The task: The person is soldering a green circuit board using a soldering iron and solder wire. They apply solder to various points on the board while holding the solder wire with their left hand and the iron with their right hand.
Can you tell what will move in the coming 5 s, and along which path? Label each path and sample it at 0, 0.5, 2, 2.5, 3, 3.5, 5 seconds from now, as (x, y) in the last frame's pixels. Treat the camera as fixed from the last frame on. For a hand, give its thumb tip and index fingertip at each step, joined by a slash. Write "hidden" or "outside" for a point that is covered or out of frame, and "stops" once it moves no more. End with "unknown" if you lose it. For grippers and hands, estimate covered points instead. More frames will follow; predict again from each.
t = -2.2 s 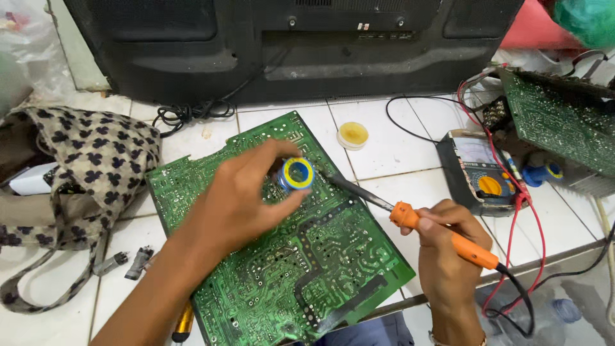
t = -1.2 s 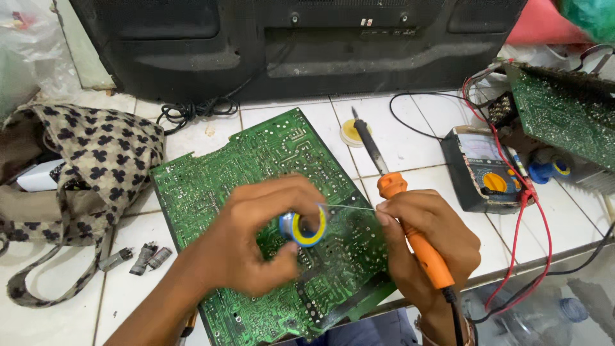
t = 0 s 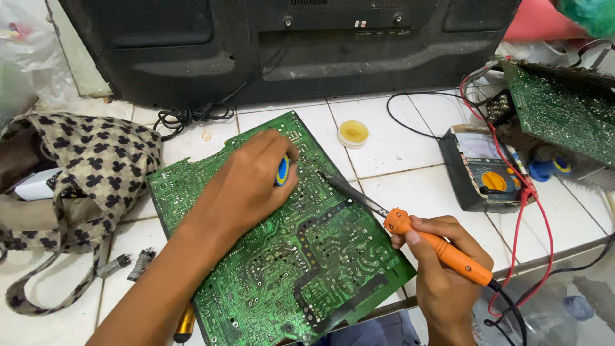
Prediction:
orange soldering iron: (398, 222) (396, 220) (397, 219) (403, 230) (401, 231) (395, 245) (415, 240)
blue and yellow solder wire spool: (283, 171) (291, 172) (273, 161) (250, 167) (246, 154) (264, 124) (275, 61)
left hand: (293, 165)/(291, 160) (299, 167)/(298, 161) (285, 157)/(280, 151) (265, 157)/(257, 153) (263, 172)/(255, 164) (281, 193)/(267, 175) unknown
right hand: (409, 231)/(410, 228) (410, 231)/(411, 227) (412, 229)/(413, 225) (418, 240)/(419, 234) (415, 242)/(416, 240) (402, 252)/(406, 245) (425, 251)/(424, 244)

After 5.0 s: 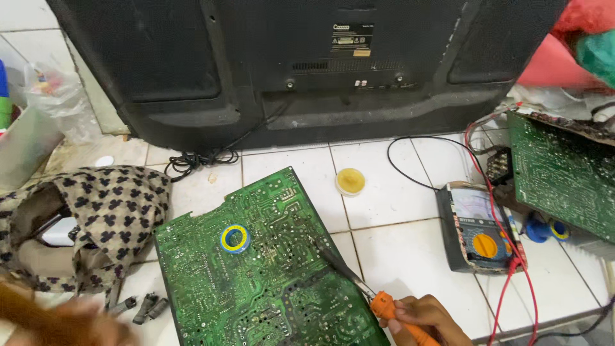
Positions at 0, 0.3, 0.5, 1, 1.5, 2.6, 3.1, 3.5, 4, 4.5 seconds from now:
gold desoldering pump: hidden (224, 152) (283, 127) (285, 150) (233, 176) (263, 179) (259, 198) (260, 201) (248, 215) (270, 200)

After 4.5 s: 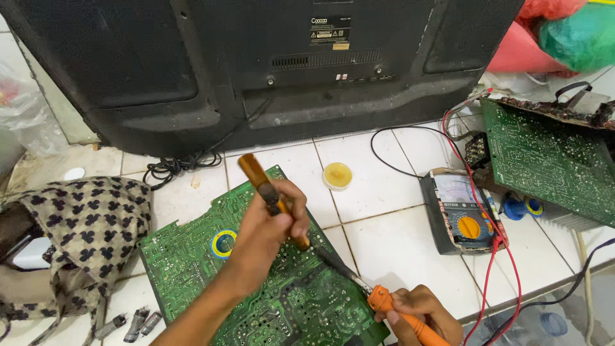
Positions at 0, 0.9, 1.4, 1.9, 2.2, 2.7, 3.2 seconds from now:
orange soldering iron: (381, 299) (381, 300) (406, 303) (388, 299) (384, 297) (384, 294) (391, 288)
gold desoldering pump: (275, 202) (276, 205) (279, 208) (240, 184) (212, 175) (201, 167) (247, 160)
left hand: (284, 215)/(294, 206) (291, 211)/(296, 214) (292, 209)/(299, 221) (146, 189)/(245, 217) (119, 149)/(212, 208) (172, 149)/(218, 156) (247, 163)/(262, 146)
right hand: (388, 306)/(391, 299) (393, 311)/(391, 305) (416, 319)/(419, 313) (400, 309)/(405, 307) (395, 305)/(400, 301) (394, 304)/(398, 297) (404, 297)/(405, 296)

